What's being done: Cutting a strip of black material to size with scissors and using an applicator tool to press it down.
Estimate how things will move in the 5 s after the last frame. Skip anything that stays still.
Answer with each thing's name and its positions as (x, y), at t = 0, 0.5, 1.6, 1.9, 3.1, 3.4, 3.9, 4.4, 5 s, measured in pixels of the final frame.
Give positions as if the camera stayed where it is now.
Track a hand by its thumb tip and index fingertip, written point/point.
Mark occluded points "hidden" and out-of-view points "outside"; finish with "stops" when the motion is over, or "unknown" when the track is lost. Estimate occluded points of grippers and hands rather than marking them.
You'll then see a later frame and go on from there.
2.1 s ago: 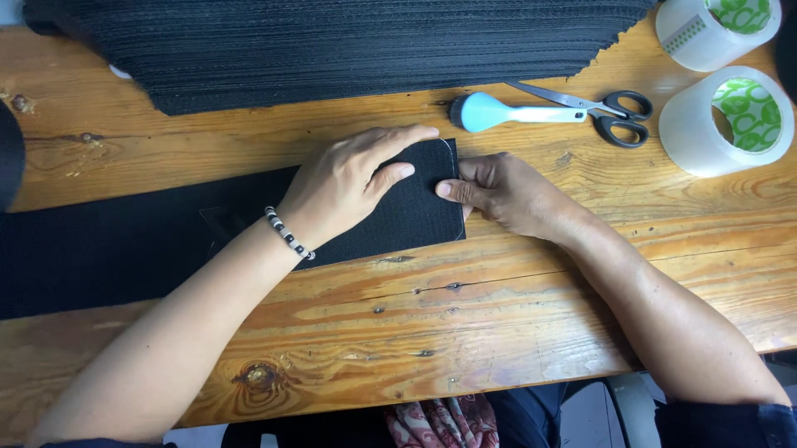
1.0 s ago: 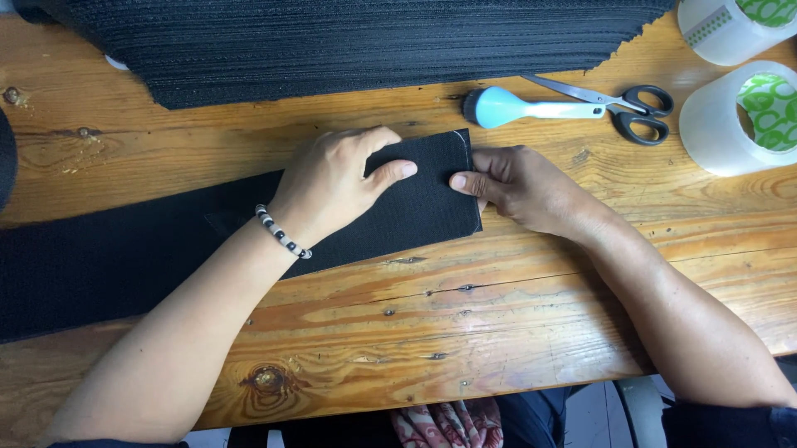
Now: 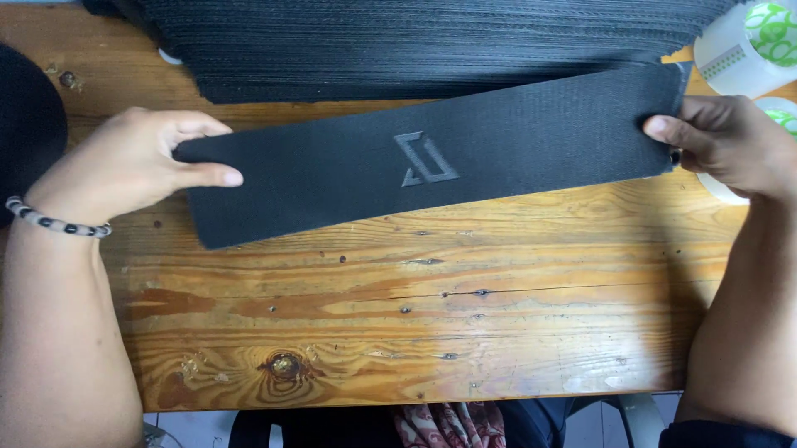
black fabric strip with logo: (427, 159) (439, 135) (440, 134) (442, 135) (442, 131) (443, 131) (442, 132) (442, 133) (435, 128)
left hand: (236, 179)/(232, 140) (201, 138)/(193, 122) (217, 147)/(197, 133) (221, 148)/(198, 132) (203, 132)/(188, 123) (203, 133)/(191, 124) (207, 134)/(192, 125) (205, 135)/(192, 127) (217, 119)/(202, 102)
right hand: (652, 123)/(673, 149) (665, 119)/(688, 139) (660, 107)/(671, 129) (663, 106)/(680, 127) (661, 105)/(680, 131) (662, 103)/(673, 126) (661, 101)/(682, 126) (661, 100)/(677, 127) (652, 101)/(671, 134)

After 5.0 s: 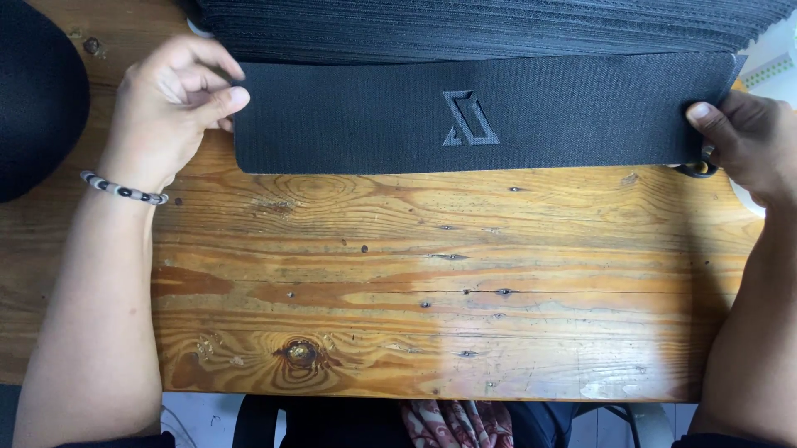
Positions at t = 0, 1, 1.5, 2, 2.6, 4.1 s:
black fabric strip with logo: (470, 118) (471, 122) (387, 130) (360, 163) (280, 267) (278, 241)
left hand: (248, 95)/(235, 76) (240, 153)/(230, 52) (170, 121)/(156, 77) (164, 103)/(178, 30) (477, 196)/(424, 210) (475, 178)/(441, 189)
right hand: (695, 104)/(712, 140) (697, 105)/(704, 135) (625, 148)/(640, 185) (583, 167)/(586, 190) (488, 229)/(511, 243) (490, 216)/(505, 242)

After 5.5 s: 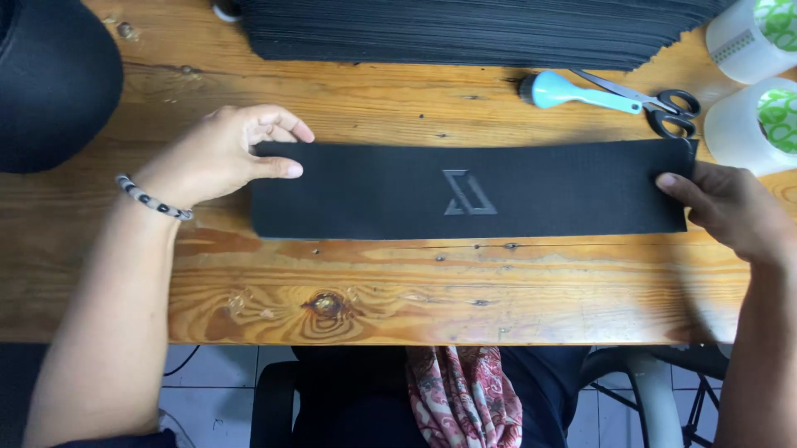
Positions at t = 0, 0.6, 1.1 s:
black fabric strip with logo: (468, 192) (483, 199) (526, 184)
left hand: (298, 174)/(308, 146) (303, 233)/(302, 171) (355, 199)/(332, 129)
right hand: (664, 177)/(677, 205) (665, 175)/(667, 174) (706, 186)/(702, 182)

